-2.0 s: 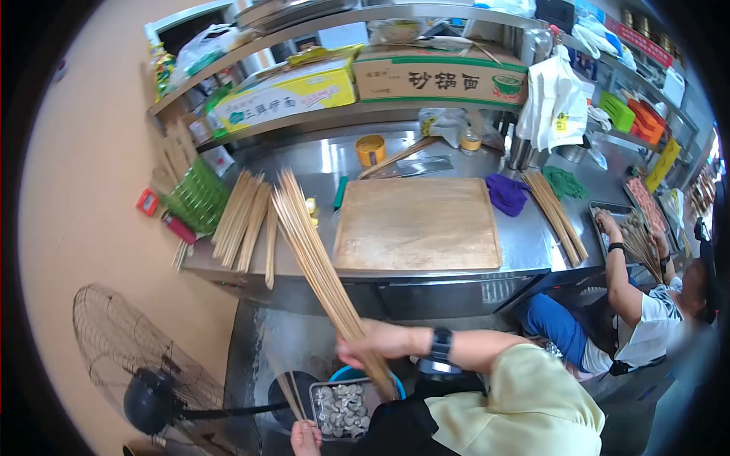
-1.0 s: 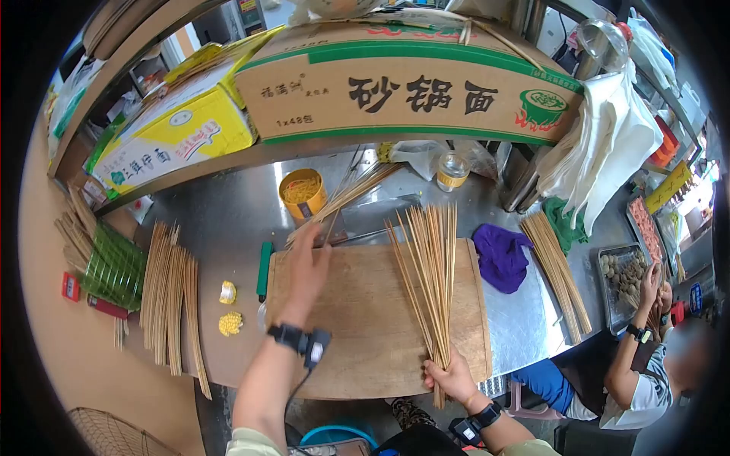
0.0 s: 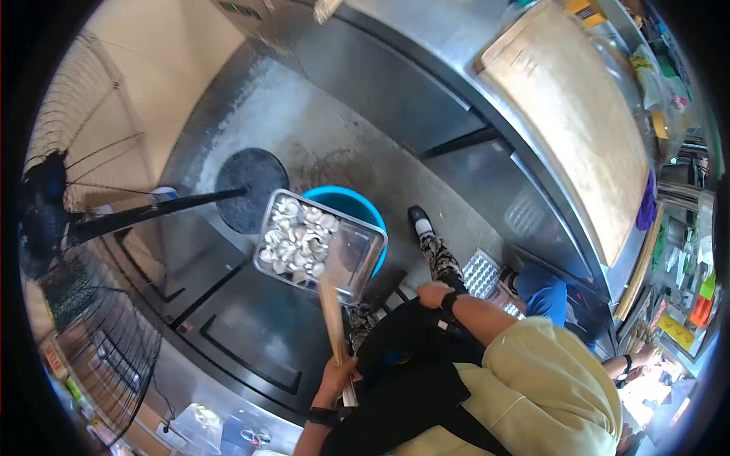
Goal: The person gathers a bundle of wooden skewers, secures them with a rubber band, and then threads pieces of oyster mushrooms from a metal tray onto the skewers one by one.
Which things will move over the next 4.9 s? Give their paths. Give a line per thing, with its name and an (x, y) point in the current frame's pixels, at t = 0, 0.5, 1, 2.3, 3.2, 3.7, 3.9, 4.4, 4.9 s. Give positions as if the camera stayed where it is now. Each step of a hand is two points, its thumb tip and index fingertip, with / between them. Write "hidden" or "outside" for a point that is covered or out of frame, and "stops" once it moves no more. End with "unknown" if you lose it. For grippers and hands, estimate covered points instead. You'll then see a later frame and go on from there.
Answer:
bundle of wooden skewers: (335, 331) (333, 352) (318, 343) (327, 353) (309, 330) (312, 314) (314, 302) (317, 302) (316, 333)
metal tray of oyster mushrooms: (319, 246) (319, 246) (319, 246) (322, 248) (322, 244) (327, 252) (322, 249) (318, 247) (321, 272)
small red-brown stool: (394, 302) (398, 297) (408, 287) hidden hidden hidden hidden hidden hidden
left hand: (356, 358)/(352, 360) (346, 354)/(343, 358) (330, 343)/(327, 347) (342, 350)/(339, 350) (318, 328)/(316, 323) (323, 311)/(321, 306) (323, 298)/(319, 297) (326, 300)/(322, 297) (333, 333)/(331, 329)
right hand: (423, 299)/(425, 296) (407, 316)/(403, 312) (411, 303)/(412, 302) (382, 270)/(379, 266) (379, 267)/(375, 263) (377, 273)/(369, 268) (371, 272)/(365, 267) (367, 267)/(359, 260) (357, 306)/(348, 292)

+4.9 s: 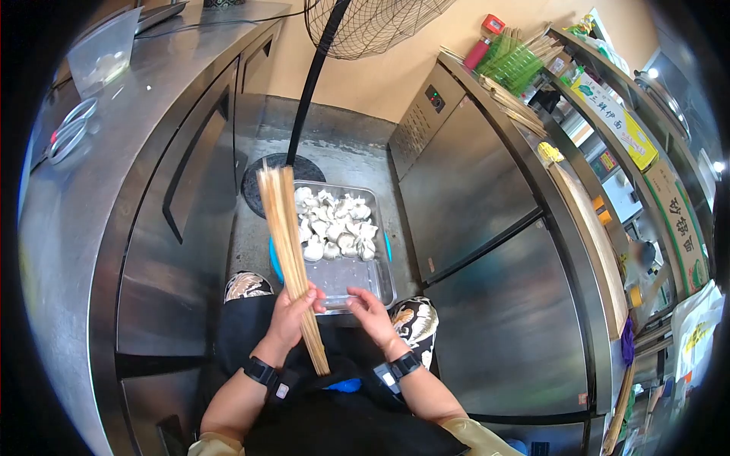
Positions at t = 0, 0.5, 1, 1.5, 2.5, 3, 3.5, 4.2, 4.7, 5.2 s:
bundle of wooden skewers: (294, 271) (371, 293) (368, 302) (358, 301) (362, 306) (359, 304) (363, 305) (370, 304) (382, 301) (401, 290)
left hand: (314, 292)/(314, 287) (380, 319)/(390, 315) (377, 324)/(379, 316) (348, 296)/(358, 296) (358, 312)/(358, 300) (355, 311)/(353, 304) (345, 312)/(340, 302) (364, 324)/(364, 314) (380, 333)/(381, 309) (384, 336)/(384, 329)
right hand: (347, 307)/(349, 289) (373, 287)/(362, 294) (392, 294)/(384, 295) (357, 318)/(364, 305) (367, 322)/(359, 309) (361, 328)/(361, 323) (372, 318)/(361, 320) (378, 314)/(374, 310) (379, 314)/(379, 311) (392, 305)/(390, 302)

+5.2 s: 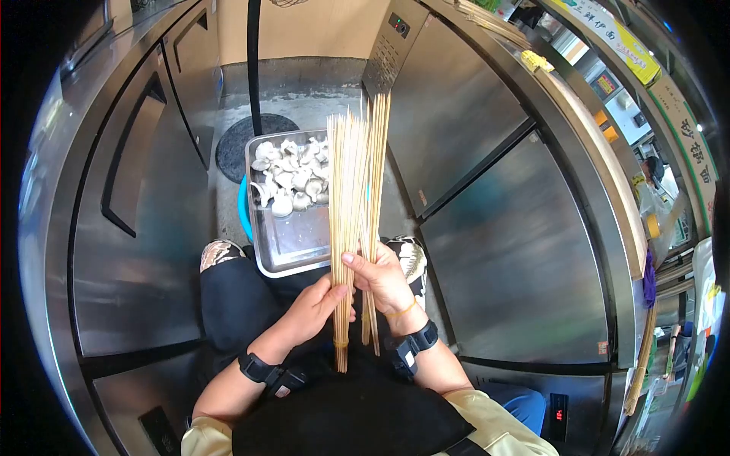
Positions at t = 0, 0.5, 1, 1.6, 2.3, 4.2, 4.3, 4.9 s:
bundle of wooden skewers: (358, 234) (379, 231) (517, 113) (491, 114) (278, 244) hidden (210, 157) (238, 211)
small banded bundle of wooden skewers: hidden (340, 237) (350, 249) (356, 272) (311, 216) hidden (261, 160) (285, 201)
left hand: (347, 290)/(351, 281) (339, 285)/(347, 286) (324, 320)/(319, 323) (336, 332)/(329, 333) (295, 231)/(306, 253) unknown
right hand: (345, 254)/(345, 250) (367, 248)/(357, 245) (494, 123)/(485, 125) (475, 127)/(466, 139) (310, 321)/(316, 322) unknown

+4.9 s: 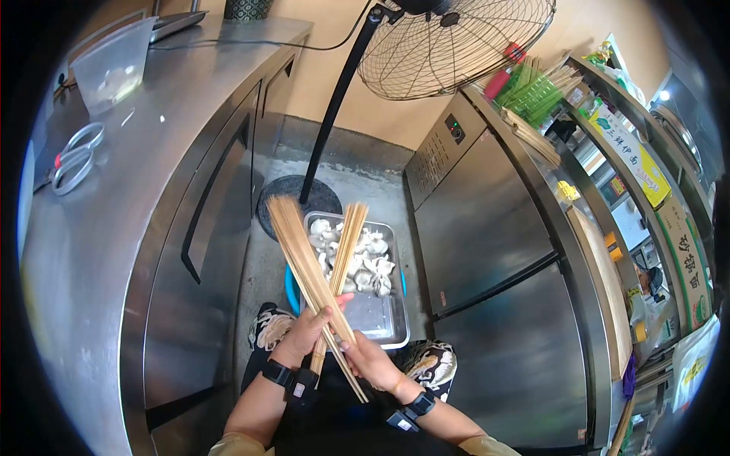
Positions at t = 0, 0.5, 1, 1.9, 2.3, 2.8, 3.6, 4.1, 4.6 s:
bundle of wooden skewers: (319, 299) (307, 301) (305, 304) (380, 317) (505, 317) (435, 301) (387, 307) (387, 333) (402, 342)
small banded bundle of wooden skewers: (336, 285) (334, 269) (369, 260) (556, 166) (556, 166) (556, 166) hidden hidden hidden
left hand: (330, 304)/(346, 300) (318, 306)/(317, 315) (306, 292)/(308, 295) (367, 357)/(362, 361) (332, 301)/(336, 297) (325, 330)/(329, 330) (387, 333)/(388, 334) (386, 356)/(378, 359) (389, 352)/(383, 361)
right hand: (346, 341)/(349, 342) (336, 359)/(317, 353) (381, 349)/(374, 341) (377, 307)/(361, 299) (508, 301)/(504, 304) (414, 294)/(414, 295) (384, 287)/(375, 288) (465, 266)/(448, 254) (442, 275)/(417, 271)

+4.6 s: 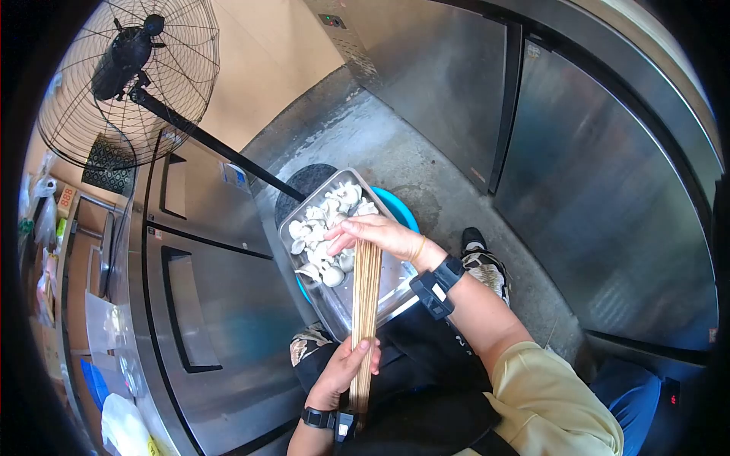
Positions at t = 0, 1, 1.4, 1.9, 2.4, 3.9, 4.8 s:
bundle of wooden skewers: (364, 328) (350, 326) (328, 318) (288, 296) (283, 298) (276, 288) (304, 295)
yellow rubber band: hidden hidden hidden (349, 325) (324, 328) (365, 276) (340, 285)
left hand: (368, 340)/(378, 345) (360, 332)/(366, 339) (335, 318)/(343, 322) (271, 280)/(280, 273) (270, 282)/(278, 276) (290, 289)/(292, 284) (335, 302)/(322, 296)
right hand: (347, 223)/(329, 237) (338, 229)/(325, 226) (342, 219)/(328, 211) (325, 321)/(327, 323) (334, 315)/(318, 308) (368, 278)/(366, 281) (345, 264)/(345, 267)

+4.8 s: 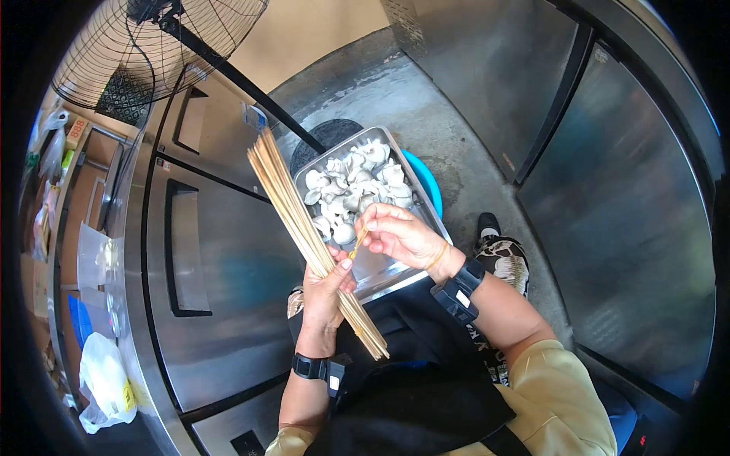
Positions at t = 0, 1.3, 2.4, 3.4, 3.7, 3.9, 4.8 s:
bundle of wooden skewers: (316, 249) (328, 247) (299, 255) (295, 257) (303, 255) (310, 254) (295, 287)
yellow rubber band: (358, 244) (393, 265) (369, 281) (387, 274) (389, 287) (386, 293) hidden
yellow rubber band: (359, 331) (365, 325) hidden (351, 294) (353, 302) (352, 310) (372, 370)
left hand: (349, 261)/(335, 252) (351, 251)/(347, 247) (316, 243)/(309, 247) (303, 242)/(301, 248) (314, 243)/(312, 248) (323, 243)/(322, 250) (291, 268)/(301, 275)
right hand: (369, 222)/(368, 225) (383, 250)/(338, 208) (342, 293)/(348, 289) (357, 293)/(350, 285) (362, 301)/(362, 295) (362, 310)/(363, 302) (382, 372)/(383, 368)

